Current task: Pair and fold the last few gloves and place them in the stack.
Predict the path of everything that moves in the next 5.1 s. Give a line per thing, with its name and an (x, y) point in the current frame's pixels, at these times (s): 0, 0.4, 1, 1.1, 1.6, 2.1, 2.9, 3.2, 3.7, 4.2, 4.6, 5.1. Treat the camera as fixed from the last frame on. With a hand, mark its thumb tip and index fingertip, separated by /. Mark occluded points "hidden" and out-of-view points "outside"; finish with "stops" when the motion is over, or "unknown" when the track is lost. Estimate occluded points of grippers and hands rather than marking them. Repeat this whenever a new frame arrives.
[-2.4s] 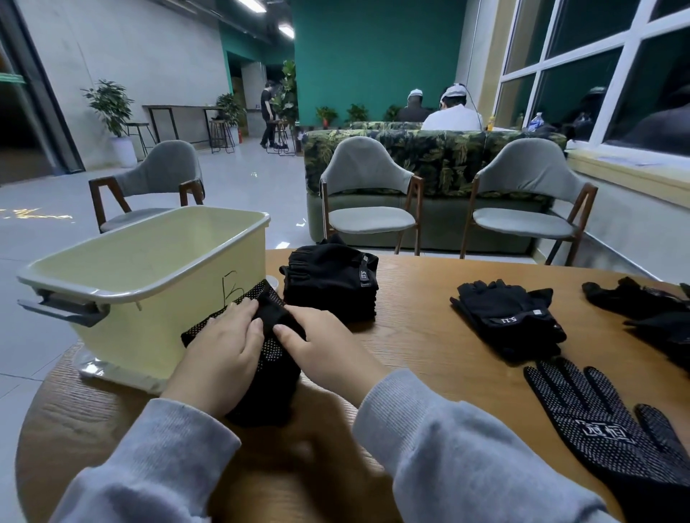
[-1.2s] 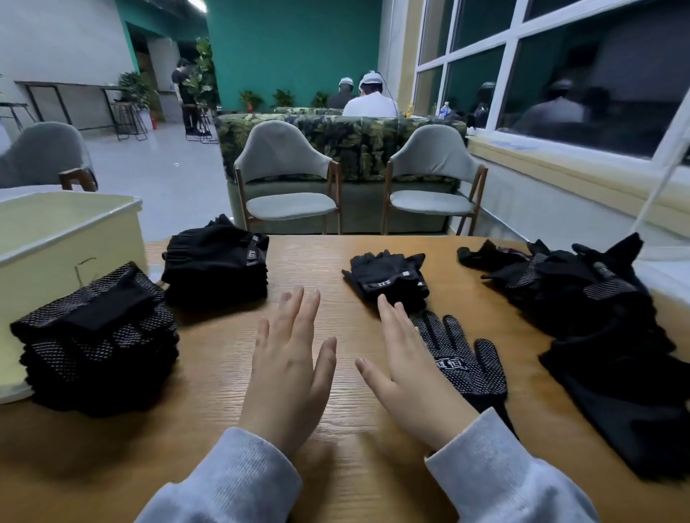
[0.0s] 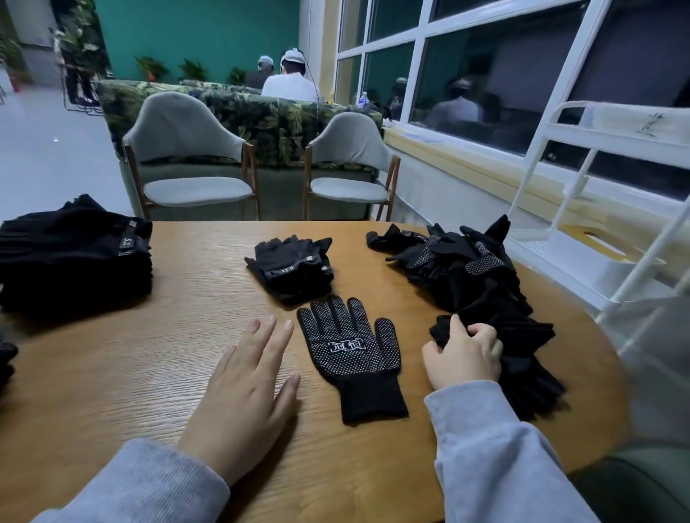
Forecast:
black fingerless glove: (507, 361) (513, 356) (476, 310) (443, 285) (264, 341) (259, 318) (231, 322) (211, 315) (216, 294) (222, 296) stops
black dotted knit glove: hidden hidden hidden hidden hidden hidden hidden hidden hidden hidden (456, 291) (450, 279)
left hand: (296, 377)/(287, 317) (294, 380)/(286, 315) (298, 379)/(291, 319) (298, 379)/(295, 319) (266, 364)/(271, 307) (248, 365)/(251, 343) (235, 360)/(244, 344) (224, 363)/(234, 352) (236, 331)/(231, 311) (251, 339)/(247, 308) (264, 343)/(261, 311) (267, 354)/(267, 335)
right hand: (436, 340)/(454, 309) (440, 334)/(451, 315) (434, 315)/(447, 313) (427, 318)/(433, 316) (311, 354)/(291, 326) (326, 328)/(306, 323) (304, 333)/(297, 321) (308, 336)/(301, 327) (322, 326)/(315, 320) (439, 301)/(438, 282) (438, 304)/(459, 276) (428, 285)/(446, 260)

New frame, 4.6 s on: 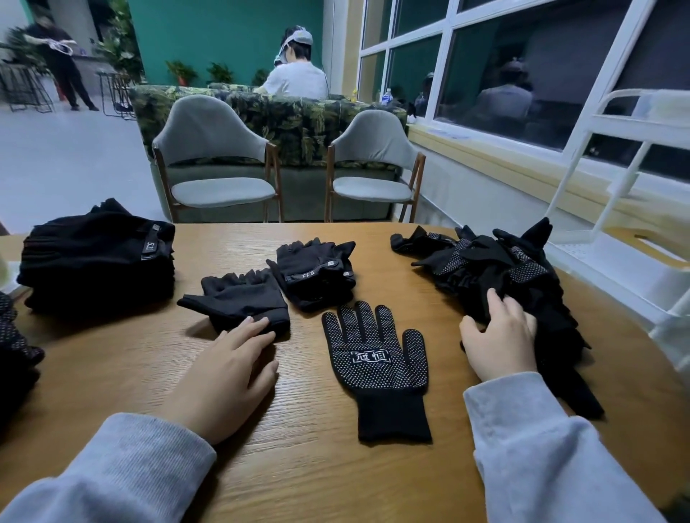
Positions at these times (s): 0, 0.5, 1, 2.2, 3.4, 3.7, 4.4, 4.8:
black dotted knit glove: (491, 302) (485, 290) (349, 348) (324, 373) (314, 388) (297, 380) (264, 372) (236, 359)
left hand: (283, 354)/(281, 319) (286, 367)/(287, 344) (302, 371)/(302, 306) (319, 414)/(319, 400) (295, 413)/(322, 385) (287, 396)/(295, 375) (255, 373)/(253, 355) (257, 376)/(253, 355)
right hand: (470, 316)/(493, 285) (460, 295)/(479, 268) (342, 355)/(325, 334) (347, 360)/(340, 348) (315, 407)/(320, 396) (304, 419)/(311, 375) (300, 367)/(287, 321) (296, 355)/(272, 347)

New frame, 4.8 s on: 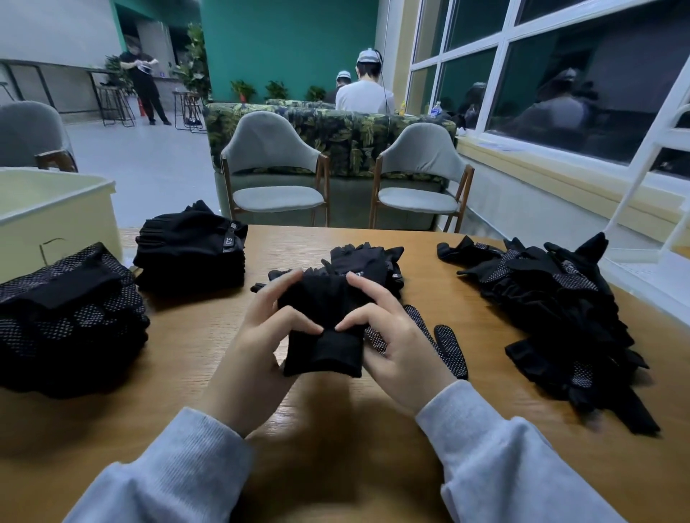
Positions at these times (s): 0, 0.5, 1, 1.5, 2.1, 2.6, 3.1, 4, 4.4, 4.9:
black dotted knit glove: (431, 347) (431, 347) (416, 369) (410, 371) (429, 372) (428, 392) (403, 365) (318, 411) stops
black dotted knit glove: (325, 321) (313, 394) (317, 419) (324, 418) (324, 418) (324, 418) (324, 418) hidden hidden hidden
left hand: (322, 351)/(322, 331) (309, 453)/(314, 425) (285, 430)/(324, 423) (327, 486)/(345, 418) (344, 444)/(350, 392) (384, 400)/(411, 387) (362, 379)/(379, 374) (283, 452)/(295, 437) (281, 467)/(296, 456) (311, 474)/(314, 429)
right hand: (354, 337)/(335, 328) (361, 412)/(350, 406) (407, 403)/(403, 402) (446, 409)/(413, 387) (433, 386)/(424, 377) (444, 407)/(432, 365) (432, 373)/(421, 354) (355, 415)/(329, 412) (361, 435)/(331, 440) (366, 421)/(337, 437)

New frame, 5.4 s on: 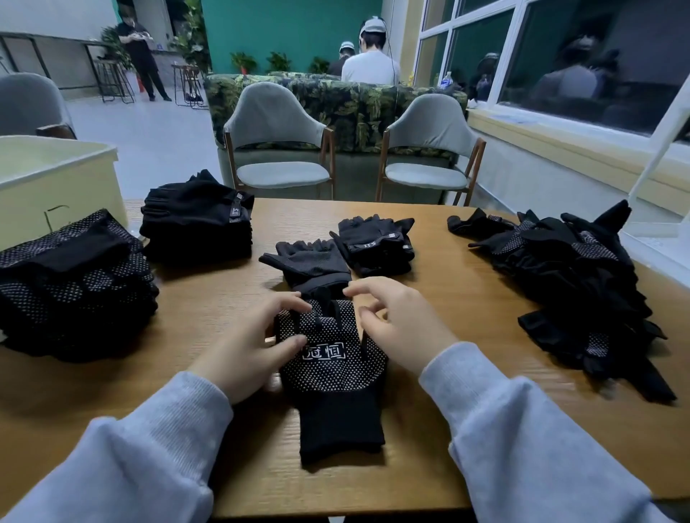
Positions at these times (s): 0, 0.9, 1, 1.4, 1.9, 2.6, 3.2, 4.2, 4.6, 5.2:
black dotted knit glove: (332, 370) (332, 374) (331, 374) (333, 372) (335, 369) (333, 368) (330, 351) (321, 326) (319, 326) (315, 328)
left hand: (308, 339)/(314, 314) (299, 318)/(316, 295) (290, 314)/(307, 292) (319, 329)/(318, 300) (326, 392)/(335, 356) (319, 451)/(331, 416) (307, 400)/(294, 372) (294, 375)/(303, 329) (292, 369)/(300, 349) (301, 377)/(308, 349)
right hand: (360, 307)/(338, 291) (338, 316)/(324, 287) (347, 310)/(339, 279) (341, 312)/(338, 304) (364, 345)/(354, 334) (378, 406)/(376, 397) (373, 387)/(356, 379) (355, 324)/(345, 315) (340, 350)/(332, 320) (331, 351)/(323, 340)

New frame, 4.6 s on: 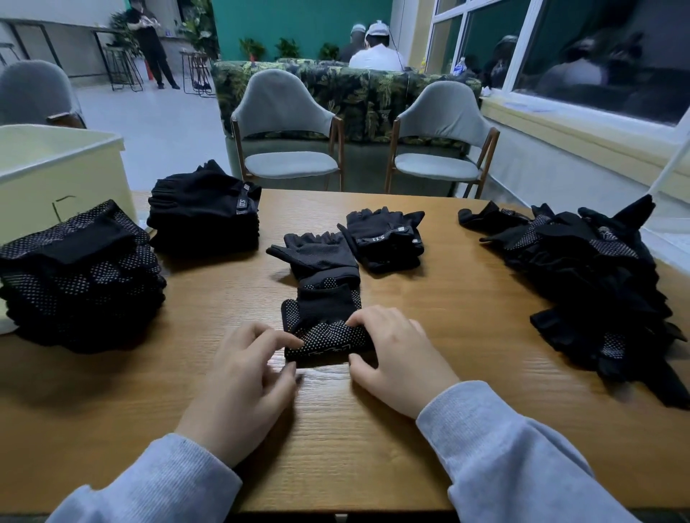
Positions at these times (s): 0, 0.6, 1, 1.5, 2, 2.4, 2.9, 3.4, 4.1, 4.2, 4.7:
black dotted knit glove: (326, 321) (322, 324) (275, 322) (244, 304) (228, 298) (218, 291) (212, 301) stops
black fingerless glove: (319, 256) (319, 256) (319, 256) (319, 256) (319, 256) (319, 256) (319, 252) (329, 257) (353, 269) (356, 270) (360, 269)
small stack of fingerless gloves: (383, 239) (383, 239) (383, 239) (383, 239) (383, 239) (383, 239) (381, 232) (398, 228) (418, 229) stops
left hand: (298, 366)/(306, 345) (307, 374)/(314, 345) (258, 319)/(259, 296) (209, 301)/(225, 287) (221, 298)/(214, 279) (267, 318)/(264, 290) (336, 297)/(337, 262) (337, 293)/(352, 271) (353, 323)/(365, 296) (356, 325)/(368, 298) (363, 315)/(367, 299)
right hand: (347, 346)/(339, 316) (338, 348)/(330, 335) (276, 326)/(260, 316) (322, 298)/(307, 296) (325, 300)/(312, 295) (333, 302)/(329, 279) (366, 272)/(369, 237) (388, 264)/(396, 246) (468, 255)/(476, 227) (488, 258)/(496, 234) (555, 273)/(582, 245)

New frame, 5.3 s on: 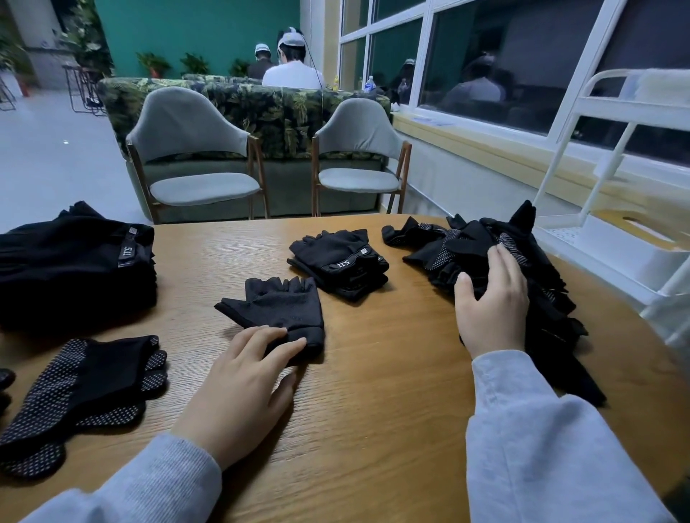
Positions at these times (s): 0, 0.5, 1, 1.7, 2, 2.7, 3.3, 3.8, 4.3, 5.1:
black fingerless glove: (280, 315) (275, 303) (275, 303) (268, 299) (268, 299) (268, 299) (269, 298) (269, 302) (228, 300) (229, 293)
black fingerless glove: (515, 232) (515, 229) (524, 231) (539, 235) (529, 231) (333, 315) (341, 303) (330, 253) (258, 299) (264, 293)
left hand: (291, 373)/(298, 346) (296, 368)/(284, 309) (302, 367)/(288, 317) (304, 370)/(282, 334) (299, 370)/(284, 310) (290, 372)/(277, 350) (284, 355)/(280, 304) (251, 334)/(264, 323) (254, 343)/(240, 301) (247, 335)/(243, 317)
right hand: (465, 273)/(492, 247) (466, 267)/(498, 238) (511, 265)/(522, 235) (536, 264)/(550, 232) (520, 249)/(536, 209) (353, 296)/(345, 264) (331, 333)/(320, 326) (338, 293)/(342, 264) (277, 322)/(264, 288) (268, 333)/(276, 291)

